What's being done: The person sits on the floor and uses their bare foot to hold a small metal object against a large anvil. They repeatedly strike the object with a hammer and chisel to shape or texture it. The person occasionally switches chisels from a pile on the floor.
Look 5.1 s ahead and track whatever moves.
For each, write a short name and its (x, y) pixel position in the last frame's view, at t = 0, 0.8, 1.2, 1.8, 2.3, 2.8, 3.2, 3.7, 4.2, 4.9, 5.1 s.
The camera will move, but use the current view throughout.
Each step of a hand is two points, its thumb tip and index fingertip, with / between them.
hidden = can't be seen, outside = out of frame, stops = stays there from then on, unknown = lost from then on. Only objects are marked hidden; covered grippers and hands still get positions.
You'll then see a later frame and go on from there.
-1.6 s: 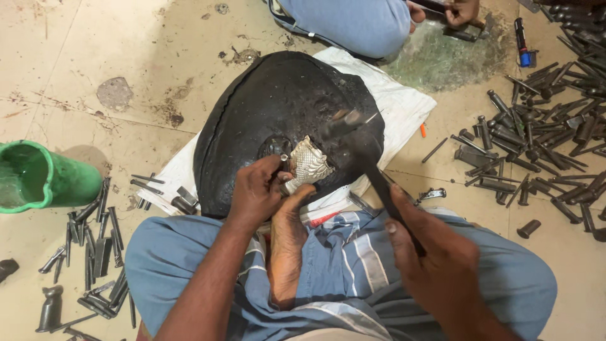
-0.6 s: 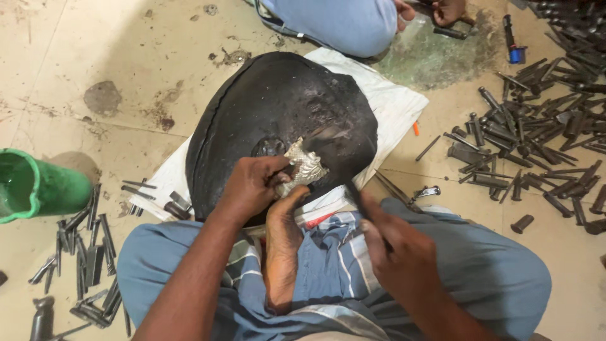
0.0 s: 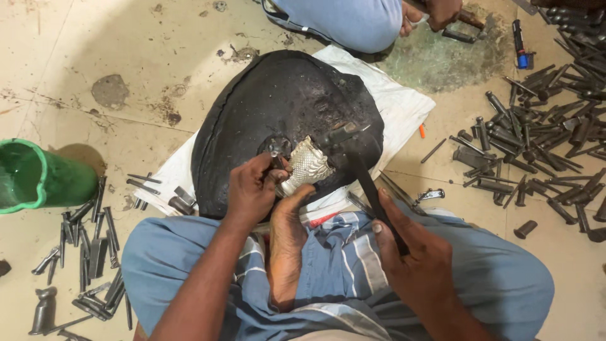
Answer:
hammer with dark handle: (362, 173) (325, 167) (355, 161) (342, 175) (362, 176) (375, 146) (316, 160) (362, 146) (361, 163) (365, 153) (375, 129)
thin steel chisel: (276, 159) (283, 163) (288, 161) (295, 159) (271, 156) (279, 157) (280, 161) (287, 157) (291, 160) (276, 155) (277, 156)
left hand: (281, 170)/(281, 167) (283, 173)/(284, 165) (287, 172)/(287, 160) (289, 171)/(294, 162) (279, 168)/(277, 165) (279, 171)/(279, 167) (276, 171)/(278, 166) (281, 168)/(282, 158) (286, 176)/(289, 167) (277, 167)/(279, 164) (275, 170)/(277, 166)
right hand: (377, 229)/(386, 194) (355, 218)/(348, 178) (372, 214)/(370, 182) (365, 229)/(369, 199) (378, 229)/(384, 196) (395, 208)/(404, 170) (354, 207)/(349, 166) (376, 208)/(368, 173) (376, 218)/(380, 185) (386, 213)/(393, 176) (400, 199)/(410, 160)

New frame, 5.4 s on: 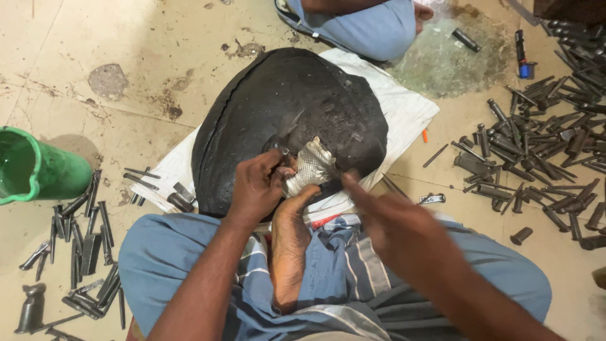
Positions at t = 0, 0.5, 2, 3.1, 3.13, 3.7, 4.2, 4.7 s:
hammer with dark handle: (324, 159) (368, 146) (369, 188) (370, 185) (371, 186) (380, 186) (393, 188) (402, 184)
embossed silver ornament: (312, 167) (312, 167) (312, 167) (264, 173) (264, 173) (263, 176) (265, 174) (276, 173)
thin steel chisel: (284, 156) (291, 153) (235, 205) stops
left hand: (282, 170)/(281, 163) (288, 163)/(284, 158) (221, 198)/(202, 188) (239, 176)/(229, 155) (240, 176)/(230, 153) (245, 184)/(234, 159) (260, 186)/(245, 158) (272, 185)/(258, 157)
right hand: (360, 219)/(343, 174) (387, 196)/(392, 160) (366, 215)/(373, 196) (360, 212)/(368, 199) (360, 212)/(367, 201) (371, 212)/(369, 207) (386, 212)/(381, 209) (396, 210)/(393, 200)

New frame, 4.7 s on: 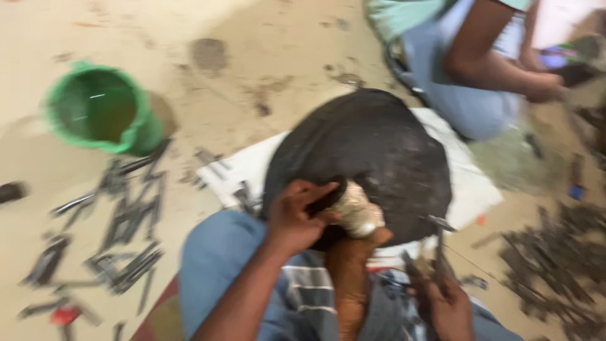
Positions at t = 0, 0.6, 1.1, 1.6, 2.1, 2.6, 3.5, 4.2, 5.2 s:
hammer with dark handle: (440, 254) hidden hidden hidden hidden hidden (438, 257) (471, 259) (483, 254)
round-headed steel punch: hidden hidden hidden hidden (46, 327) (62, 311) (84, 197) (375, 208) (376, 211)
left hand: (338, 217)/(335, 185) (278, 291)/(281, 263) (19, 311)/(2, 296) outside (48, 318)/(32, 305) (61, 311)/(49, 298) (86, 194)/(90, 185) (368, 211)/(378, 201) (372, 214)/(375, 207)
right hand: (429, 277)/(425, 265) (401, 203)/(381, 178) (420, 277)/(389, 225) (392, 220)/(384, 185) (356, 204)/(369, 181) (342, 210)/(358, 191) (429, 290)/(446, 270) (462, 314)/(462, 297) (483, 332)/(507, 298)

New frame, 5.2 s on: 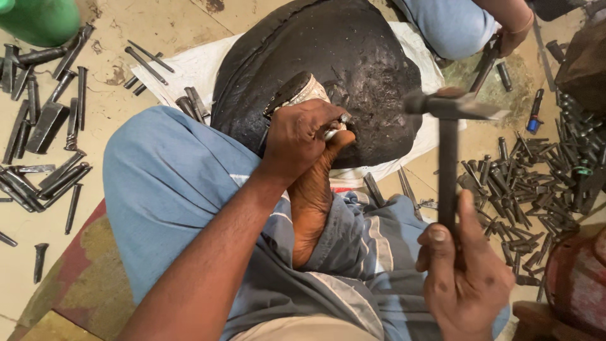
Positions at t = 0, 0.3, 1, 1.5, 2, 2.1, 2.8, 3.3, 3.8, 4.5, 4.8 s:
hammer with dark handle: (448, 156) (388, 152) (451, 150) (407, 157) (468, 146) (472, 144) (482, 148) (444, 155) (457, 153) (485, 160) (475, 178)
round-headed steel punch: (341, 119) (339, 118) (346, 117) (345, 113) (349, 111) (350, 113) (352, 97) (351, 106) (352, 111) (335, 79) (356, 82)
left hand: (337, 123)/(341, 113) (345, 122)/(343, 111) (347, 128)/(345, 111) (351, 129)/(346, 109) (349, 130)/(349, 106) (354, 132)/(349, 108) (330, 114)/(348, 94) (348, 124)/(350, 103) (355, 133)/(349, 112) (326, 86)/(334, 75) (346, 91)/(357, 85)
right hand: (439, 231)/(466, 198) (407, 212)/(420, 182) (439, 219)/(464, 187) (410, 218)/(425, 191) (448, 216)/(476, 183) (450, 215)/(480, 182) (448, 218)/(477, 189) (431, 219)/(450, 191) (439, 219)/(461, 191) (439, 228)/(467, 200) (438, 228)/(456, 206)

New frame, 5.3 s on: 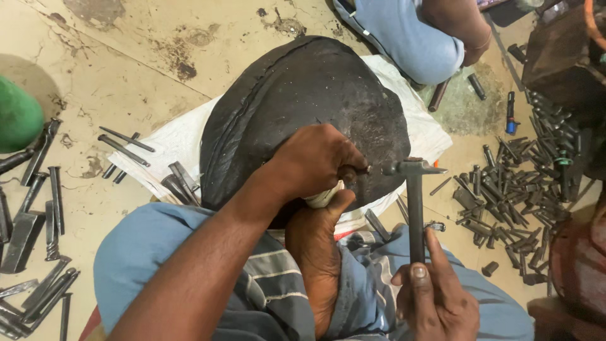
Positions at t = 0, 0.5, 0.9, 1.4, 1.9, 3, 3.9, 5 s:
hammer with dark handle: (415, 206) (408, 210) (531, 240) (474, 214) (576, 251) (456, 207) (390, 224) (367, 145)
embossed silver ornament: (322, 192) (322, 192) (322, 192) (322, 192) (322, 192) (322, 192) (333, 182) (333, 192)
round-headed steel punch: (365, 169) (363, 173) (363, 174) (364, 168) (363, 170) (339, 114) (303, 150) hidden
left hand: (351, 171)/(365, 164) (348, 175)/(362, 166) (349, 176)/(362, 167) (351, 168)/(362, 161) (347, 169)/(361, 163) (340, 123)/(340, 114) (308, 152)/(302, 149) (312, 175)/(312, 168)
right hand: (418, 269)/(431, 235) (410, 272)/(420, 240) (461, 279)/(496, 251) (454, 280)/(477, 248) (463, 266)/(491, 235) (452, 274)/(462, 242) (377, 271)/(381, 259) (344, 204)/(354, 177)

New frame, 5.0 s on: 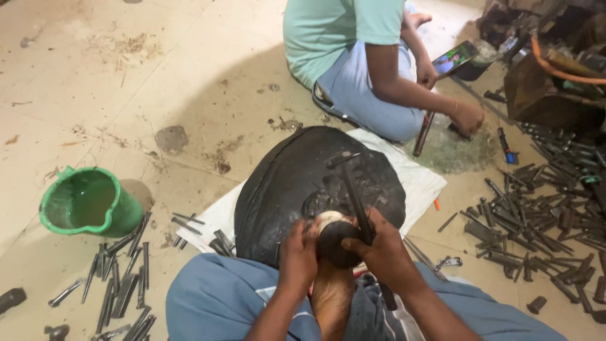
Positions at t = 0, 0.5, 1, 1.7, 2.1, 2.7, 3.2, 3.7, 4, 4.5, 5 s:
hammer with dark handle: (354, 194) (316, 194) (402, 260) (429, 263) (408, 258) (409, 261) (395, 262) (390, 266) (388, 262) (413, 250) (404, 252)
embossed silver ornament: (336, 237) (328, 236) (342, 227) (350, 233) (343, 231) (345, 231) (347, 232) (353, 229) (343, 228) (349, 229) (349, 229)
round-headed steel punch: hidden hidden hidden hidden (301, 214) (305, 215) (313, 200) (321, 207) (304, 209) (298, 217) (322, 227)
left hand: (314, 224)/(316, 219) (301, 242)/(293, 219) (321, 205)/(315, 194) (342, 230)/(344, 221) (299, 202)/(308, 206) (303, 205)/(312, 209) (317, 199)/(319, 206) (326, 207)/(326, 208) (306, 213)/(312, 212) (303, 219)/(305, 213) (325, 228)/(327, 218)
right hand: (345, 245)/(350, 222) (345, 229)/(340, 208) (393, 291)/(394, 285) (405, 295)/(410, 288) (392, 296)/(395, 289) (392, 300)/(397, 293) (386, 307)/(388, 297) (382, 311)/(385, 303) (379, 306)/(382, 297) (396, 298)/(398, 282) (429, 297)/(430, 264)

